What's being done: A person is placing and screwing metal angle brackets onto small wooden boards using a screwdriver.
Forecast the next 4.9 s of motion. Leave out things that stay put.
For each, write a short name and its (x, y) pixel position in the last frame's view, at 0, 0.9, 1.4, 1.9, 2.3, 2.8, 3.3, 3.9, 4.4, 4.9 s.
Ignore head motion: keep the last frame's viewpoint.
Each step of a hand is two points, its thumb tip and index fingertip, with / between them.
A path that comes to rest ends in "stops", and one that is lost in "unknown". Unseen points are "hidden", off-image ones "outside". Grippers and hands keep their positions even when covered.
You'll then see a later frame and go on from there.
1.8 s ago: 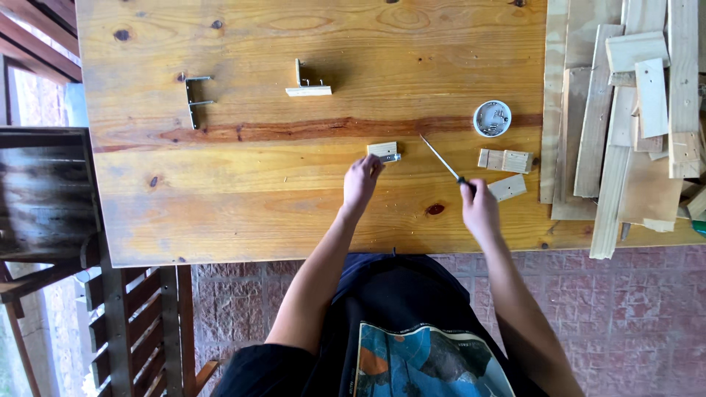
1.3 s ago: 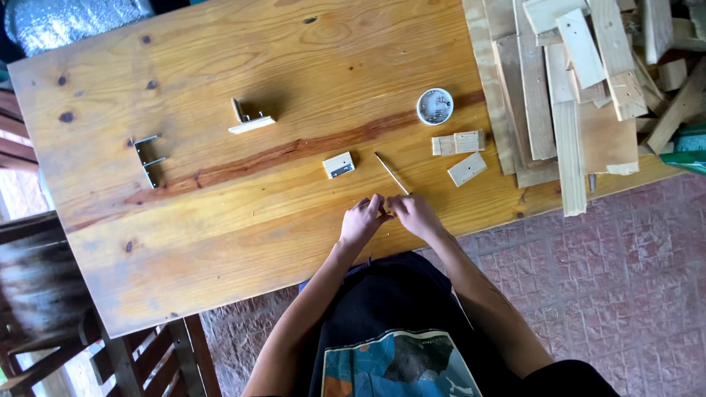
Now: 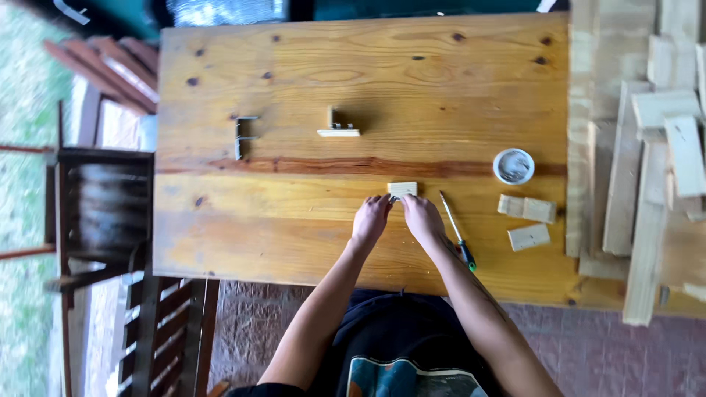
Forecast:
small wooden board with holes: (403, 190) (403, 190) (403, 190) (399, 190) (414, 216) (494, 250) (536, 230) (522, 226) stops
metal angle bracket: (394, 200) (239, 164) stops
rectangular wooden board: (339, 132) (339, 132) (339, 132) (339, 132) (339, 132) (339, 132) (339, 132) (339, 132) (333, 126) (347, 148)
short square wooden block: (331, 117) (331, 117) (331, 117) (331, 117) (331, 117) (331, 117) (331, 117) (331, 117) (331, 117) (335, 136)
metal angle bracket: (339, 126) (339, 126) (339, 126) (339, 126) (339, 126) (339, 126) (339, 126) (339, 126) (339, 126) (343, 150)
left hand: (391, 204)/(391, 194) (235, 168)/(237, 169) (236, 168)/(233, 167) (312, 180)/(303, 172) (407, 219)/(406, 210) (468, 265)/(467, 247) (443, 268)/(439, 262) (414, 235)/(413, 232) (330, 122)/(311, 127) (341, 149)/(327, 140)
right hand: (402, 200)/(404, 202) (328, 183)/(328, 183) (360, 195)/(360, 190) (404, 202)/(406, 177) (415, 228)/(426, 208) (488, 263)/(500, 244) (527, 218)/(558, 235) (502, 232)/(558, 223) (344, 151)/(350, 119) (349, 172)/(348, 150)

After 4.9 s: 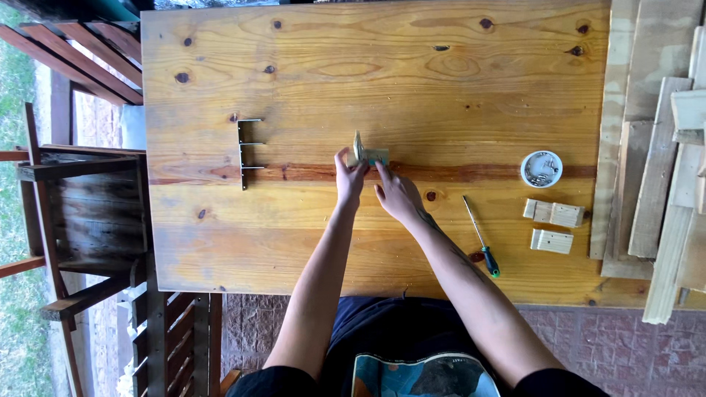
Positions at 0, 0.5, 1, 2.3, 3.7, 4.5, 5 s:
screwdriver with green and black handle: (482, 239) (483, 238) (498, 227) (460, 235) (440, 232) (430, 233) (440, 239)
rectangular wooden board: (370, 158) (408, 217) stops
short square wooden block: (357, 146) (401, 216) (399, 218) stops
metal angle bracket: (367, 162) (411, 224) (414, 224) (410, 220) stops
left hand: (366, 162)/(348, 150) (405, 229)/(387, 204) (421, 259)/(419, 241) (433, 245)/(427, 218) (426, 244)/(427, 221) stops
right hand: (375, 186)/(373, 163) (478, 265)/(501, 252) (505, 240)/(517, 238) (460, 238)/(470, 236) (435, 244)/(446, 222) (441, 242)/(432, 232) (443, 247)/(439, 232)

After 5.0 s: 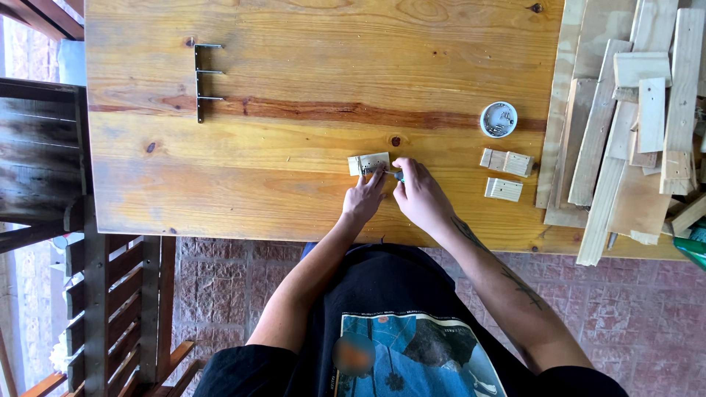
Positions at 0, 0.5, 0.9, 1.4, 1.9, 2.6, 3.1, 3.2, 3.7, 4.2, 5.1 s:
screwdriver with green and black handle: (396, 174) (449, 171) (435, 179) (430, 188) (430, 188) (437, 179) (403, 168) (402, 168) (401, 167) (388, 158) (379, 135)
rectangular wooden board: (371, 163) (370, 164) (372, 164) (372, 164) (373, 161) (373, 159) (376, 160) (376, 160) (375, 159) (375, 159) (367, 134)
short square wooden block: (355, 165) (355, 166) (355, 167) (355, 167) (358, 156) (363, 147) (365, 148) (365, 147) (366, 146) (366, 146) (362, 129)
metal angle bracket: (368, 170) (370, 170) (373, 170) (373, 170) (370, 165) (370, 162) (370, 161) (369, 160) (370, 159) (370, 159) (366, 138)
left hand: (384, 196)/(386, 173) (380, 197)/(388, 174) (403, 203)/(408, 197) (403, 202)/(399, 188) (379, 196)/(366, 173) (374, 192)/(370, 167) (376, 193)/(373, 166) (376, 192)/(374, 166) (376, 191)/(373, 165) (376, 191)/(372, 165) (379, 182)/(373, 147)
right hand: (398, 180)/(394, 164) (455, 183)/(461, 180) (437, 197)/(446, 191) (443, 169)/(443, 167) (489, 120)/(494, 116) (442, 184)/(451, 182) (405, 166)/(414, 171) (404, 167)/(412, 171) (403, 168)/(410, 170) (386, 144)/(399, 143) (374, 136)/(392, 136)

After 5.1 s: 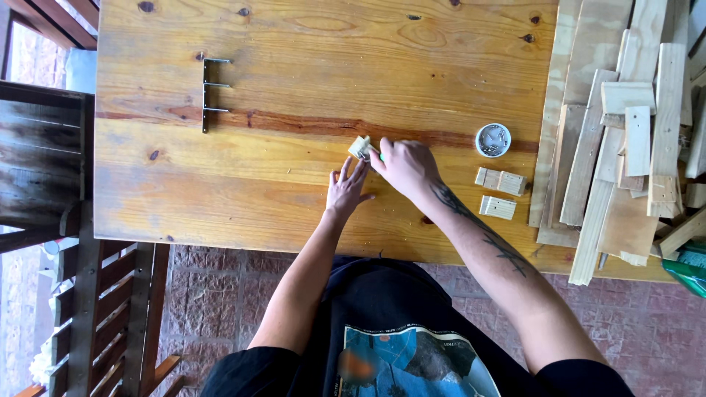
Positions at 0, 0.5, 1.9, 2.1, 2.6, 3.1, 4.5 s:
screwdriver with green and black handle: (376, 153) (375, 133) hidden hidden (401, 153) (446, 183) (442, 187)
rectangular wooden board: (365, 152) (369, 139) (369, 138) (372, 141) (376, 145) stops
short square wooden block: (360, 147) (362, 131) stops
metal angle bracket: (364, 156) (367, 142) (367, 140) (368, 143) (371, 147) (373, 151) (367, 151)
left hand: (375, 198)/(370, 164) (377, 180)/(373, 148) (375, 183)/(373, 151) (375, 181)/(372, 151) (366, 165)/(374, 155) (375, 178)/(379, 175) (360, 147)/(356, 140)
right hand: (372, 154)/(389, 155) (371, 135)/(390, 135) (383, 138)/(388, 129) (387, 143)/(387, 131) (415, 163)/(416, 155) (453, 198)/(458, 193) (438, 176)/(452, 167)

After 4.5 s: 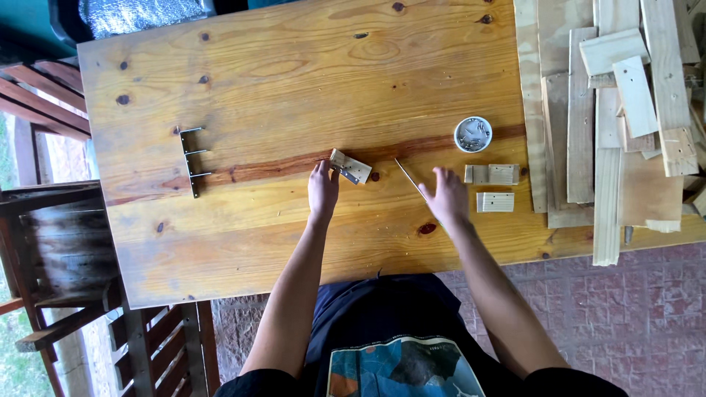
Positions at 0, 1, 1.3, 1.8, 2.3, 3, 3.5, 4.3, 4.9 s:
screwdriver with green and black handle: (413, 182) (413, 182) (413, 182) (413, 182) (413, 182) (402, 155) (367, 173) (349, 176) (351, 179)
rectangular wooden board: (353, 168) (381, 183) (490, 204) (489, 202) (486, 203) (490, 199) stops
short square wooden block: (335, 159) (336, 185) (353, 189) (357, 189) (358, 190) (350, 179) (345, 169) stops
metal angle bracket: (345, 173) (340, 196) (354, 200) (354, 198) (357, 201) (349, 189) (346, 178) stops
left hand: (338, 170)/(332, 165) (336, 196)/(330, 192) (349, 195)/(343, 189) (352, 195)/(347, 187) (354, 198)/(348, 191) (346, 188)/(331, 180) (353, 182)/(349, 177) (352, 177)/(346, 173) (352, 177)/(344, 173)
right hand: (421, 181)/(434, 168) (391, 197)/(393, 175) (491, 217)/(491, 195) (497, 212)/(494, 193) (488, 216)/(490, 193) (406, 171)/(412, 163) (366, 179)/(373, 166) (352, 177)/(353, 172) (360, 183)/(359, 177)

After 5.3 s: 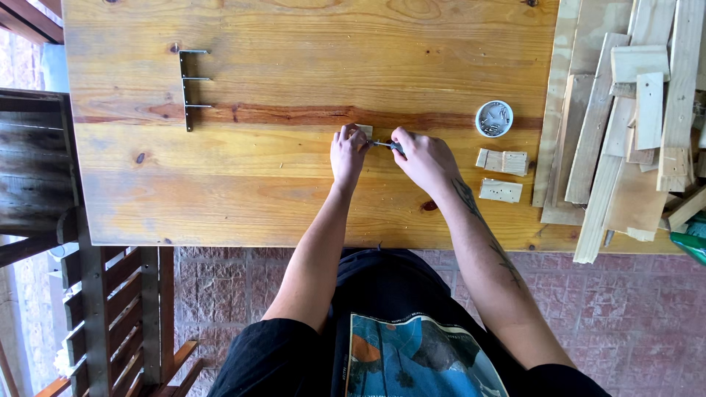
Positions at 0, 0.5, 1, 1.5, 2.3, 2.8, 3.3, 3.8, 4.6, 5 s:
screwdriver with green and black handle: (388, 146) (386, 145) (381, 140) (378, 140) hidden hidden (378, 137) (406, 158) (434, 179) (430, 180)
short square wooden block: (364, 131) (364, 132) (363, 132) (364, 132) (363, 132) (364, 132) (366, 131) (367, 133) (368, 161) (368, 165)
left hand: (371, 145)/(363, 141) (371, 145)/(364, 141) (370, 145)/(364, 141) (370, 146)/(365, 141) (370, 146)/(364, 141) (369, 146)/(364, 141) (369, 146)/(364, 140) (370, 146)/(366, 142) (373, 171)/(367, 169) (399, 204)/(403, 184)
right hand: (397, 150)/(397, 143) (393, 150)/(393, 141) (379, 120)/(403, 124) (387, 143)/(387, 130) (368, 137)/(378, 120) (370, 137)/(382, 125) (368, 137)/(376, 120) (375, 142)/(375, 132) (433, 194)/(443, 189) (399, 202)/(402, 195)

